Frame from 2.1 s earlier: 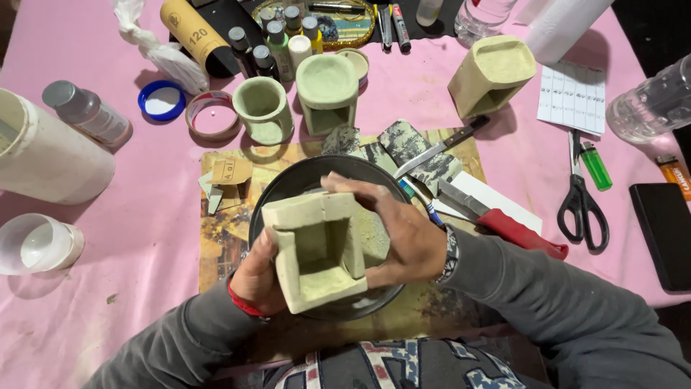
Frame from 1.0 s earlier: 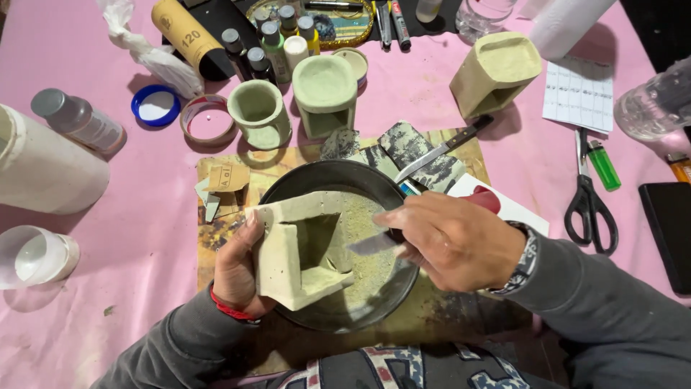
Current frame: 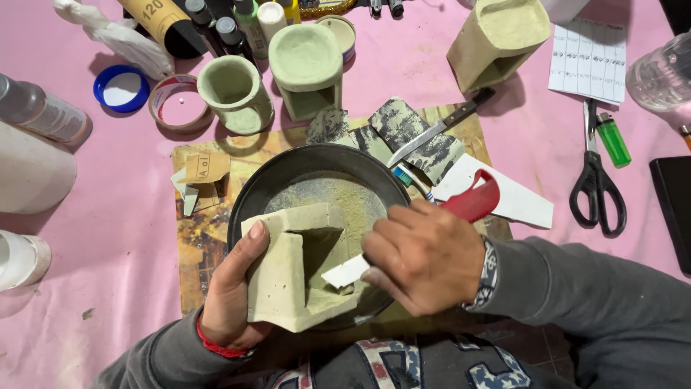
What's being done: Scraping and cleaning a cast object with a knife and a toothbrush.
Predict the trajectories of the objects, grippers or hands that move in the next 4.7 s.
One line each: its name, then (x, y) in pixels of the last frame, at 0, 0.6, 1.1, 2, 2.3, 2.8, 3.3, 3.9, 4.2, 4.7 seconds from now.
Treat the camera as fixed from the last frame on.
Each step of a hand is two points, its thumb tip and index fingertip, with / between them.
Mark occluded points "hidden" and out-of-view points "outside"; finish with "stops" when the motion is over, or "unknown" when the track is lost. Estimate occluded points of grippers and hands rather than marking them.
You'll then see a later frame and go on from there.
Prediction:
pale green hollow square cast piece: (299, 266) (295, 263) (295, 268) (298, 271) (298, 273) (295, 265) (290, 254) stops
red-handled utility knife: (413, 232) (410, 230) (412, 218) (402, 235) (407, 223) (411, 234) (410, 239) (407, 245) (406, 248) (413, 214)
left hand: (257, 228)/(305, 223) (255, 224)/(302, 222) (261, 227)/(309, 228) (264, 231)/(310, 232) (265, 231)/(313, 233) (260, 224)/(306, 224) (246, 215)/(292, 211) (253, 216)/(299, 215) (248, 212)/(296, 213) (246, 212)/(295, 208)
right hand: (362, 268)/(385, 248) (362, 270)/(382, 249) (364, 258)/(387, 240) (361, 264)/(385, 248) (358, 267)/(380, 243) (363, 269)/(386, 252) (364, 277)/(388, 259) (360, 274)/(387, 260) (367, 272)/(389, 258) (371, 249)/(394, 244)

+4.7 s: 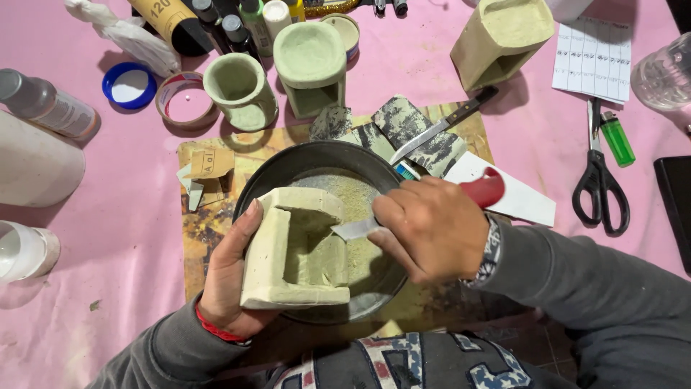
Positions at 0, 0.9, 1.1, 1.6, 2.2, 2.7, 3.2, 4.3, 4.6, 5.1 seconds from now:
red-handled utility knife: (419, 210) (396, 232) (390, 258) (389, 271) (388, 247) (387, 256) (386, 265) (383, 258) (383, 268) (382, 257)
right hand: (376, 244)/(399, 240) (362, 226)/(383, 236) (360, 247)/(382, 255) (359, 263)/(380, 274) (358, 248)/(378, 260) (359, 258)/(377, 266) (356, 257)/(377, 262) (348, 254)/(371, 259) (350, 267)/(373, 270) (349, 251)/(371, 254)

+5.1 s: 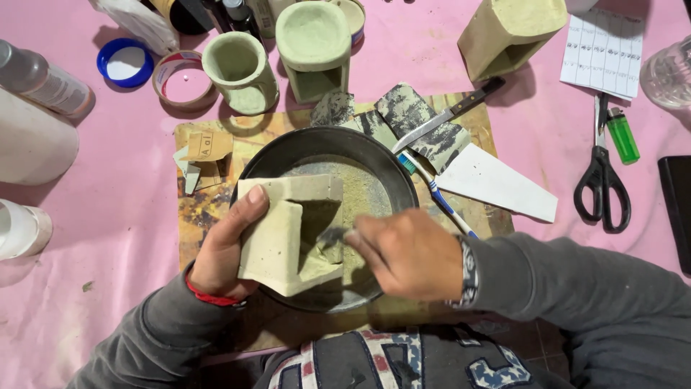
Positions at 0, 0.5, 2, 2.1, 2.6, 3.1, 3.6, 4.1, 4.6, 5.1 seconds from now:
red-handled utility knife: (383, 247) (384, 265) (384, 244) (381, 266) (383, 260) (383, 269) (386, 253) (390, 249) (388, 250) (393, 222)
left hand: (257, 195)/(301, 189) (258, 196)/(301, 194) (249, 186)/(285, 183) (248, 186)/(288, 185) (244, 184)/(279, 180) (244, 185)/(281, 180) (271, 206)/(294, 176) (277, 212)/(293, 172) (284, 219)/(291, 169) (252, 187)/(289, 187)
right hand: (350, 240)/(372, 244) (351, 262)/(372, 265) (354, 245)/(372, 255) (351, 254)/(369, 261) (352, 248)/(368, 257) (352, 257)/(372, 263) (356, 244)/(372, 246) (361, 250)/(374, 241) (363, 252)/(370, 238) (357, 218)/(380, 223)

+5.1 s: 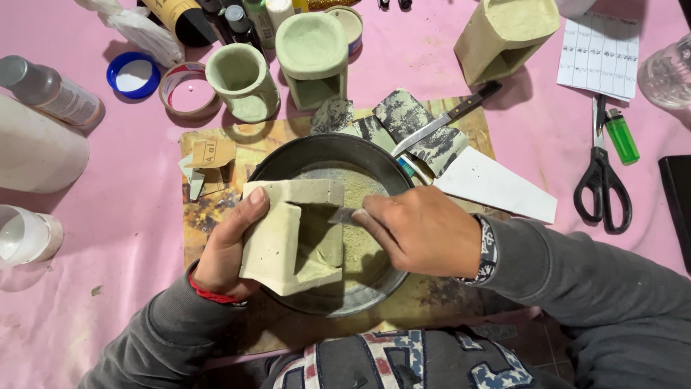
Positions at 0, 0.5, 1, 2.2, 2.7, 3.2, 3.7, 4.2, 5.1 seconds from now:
red-handled utility knife: (394, 228) (387, 255) (388, 250) (412, 201) (405, 205) (396, 233) (391, 233) (388, 238) (387, 247)
left hand: (258, 197)/(294, 197) (244, 186)/(280, 183) (243, 185)/(286, 182) (250, 205)/(308, 185) (237, 193)/(295, 188) (236, 192)/(319, 199) (249, 188)/(304, 189) (245, 186)/(307, 191) (243, 184)/(311, 191)
right hand: (358, 224)/(381, 229) (354, 250)/(375, 255) (353, 245)/(369, 252) (363, 201)/(401, 200) (371, 191)/(395, 203) (361, 192)/(376, 219) (354, 199)/(372, 224) (353, 200)/(370, 227) (351, 210)/(368, 233)

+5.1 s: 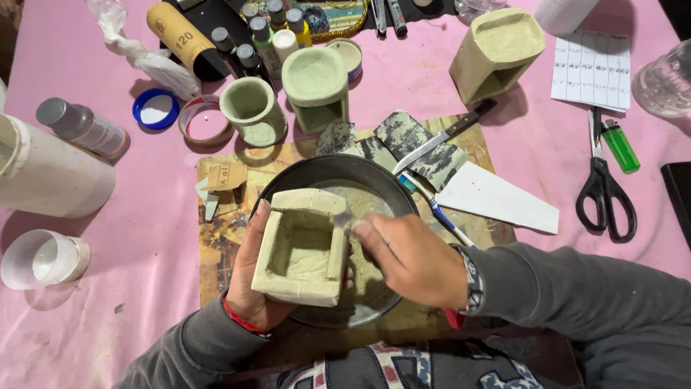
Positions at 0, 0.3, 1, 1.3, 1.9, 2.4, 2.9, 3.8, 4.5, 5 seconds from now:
red-handled utility knife: (396, 263) (398, 257) (394, 291) (399, 238) (400, 241) (395, 249) (395, 272) (396, 292) (397, 266) (396, 281)
left hand: (260, 206)/(323, 212) (257, 204)/(316, 207) (258, 204)/(314, 208) (261, 209)/(328, 219) (261, 211)/(331, 220) (260, 212)/(338, 224) (257, 211)/(331, 220) (256, 206)/(316, 208) (259, 209)/(322, 212) (258, 206)/(308, 203)
right hand: (360, 228)/(378, 250) (359, 226)/(369, 250) (358, 260)/(374, 283) (365, 206)/(376, 229) (363, 213)/(377, 233) (362, 215)/(373, 238) (359, 234)/(369, 258) (360, 256)/(375, 280) (359, 228)/(374, 251) (357, 253)/(374, 270)

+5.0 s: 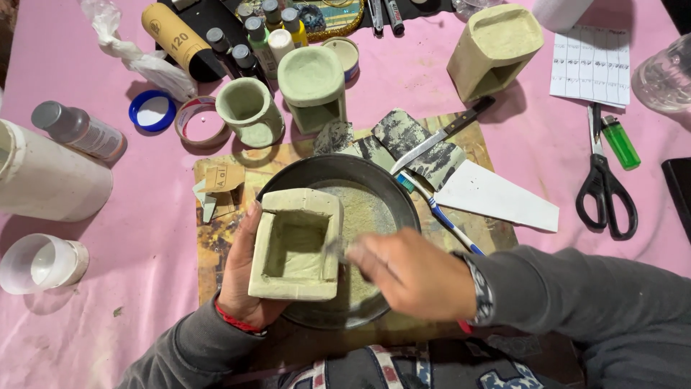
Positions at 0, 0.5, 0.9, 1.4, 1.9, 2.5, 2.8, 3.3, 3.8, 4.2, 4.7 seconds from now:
pale green hollow square cast piece: (295, 244) (295, 251) (293, 255) (294, 252) (297, 258) (303, 260) (302, 259) (302, 256) (303, 255) (299, 249) (296, 258)
red-handled utility knife: (394, 281) (393, 267) (393, 261) (397, 232) (394, 248) (394, 245) (394, 238) (394, 271) (395, 238) (390, 269) (390, 250)
left hand: (254, 207)/(305, 203) (253, 209)/(312, 211) (253, 211)/(326, 217) (250, 211)/(332, 221) (254, 213)/(339, 225) (260, 218)/(340, 227) (260, 216)/(339, 225) (256, 217)/(327, 218) (260, 218)/(327, 221) (249, 211)/(310, 209) (251, 212)/(339, 220)
right hand: (354, 254)/(372, 271) (358, 239)/(375, 253) (357, 235)/(377, 247) (361, 213)/(378, 227) (358, 221)/(374, 232) (357, 223)/(373, 230) (358, 218)/(375, 225) (358, 247)/(377, 254) (358, 224)/(376, 234) (353, 260)/(371, 262) (353, 235)/(367, 247)

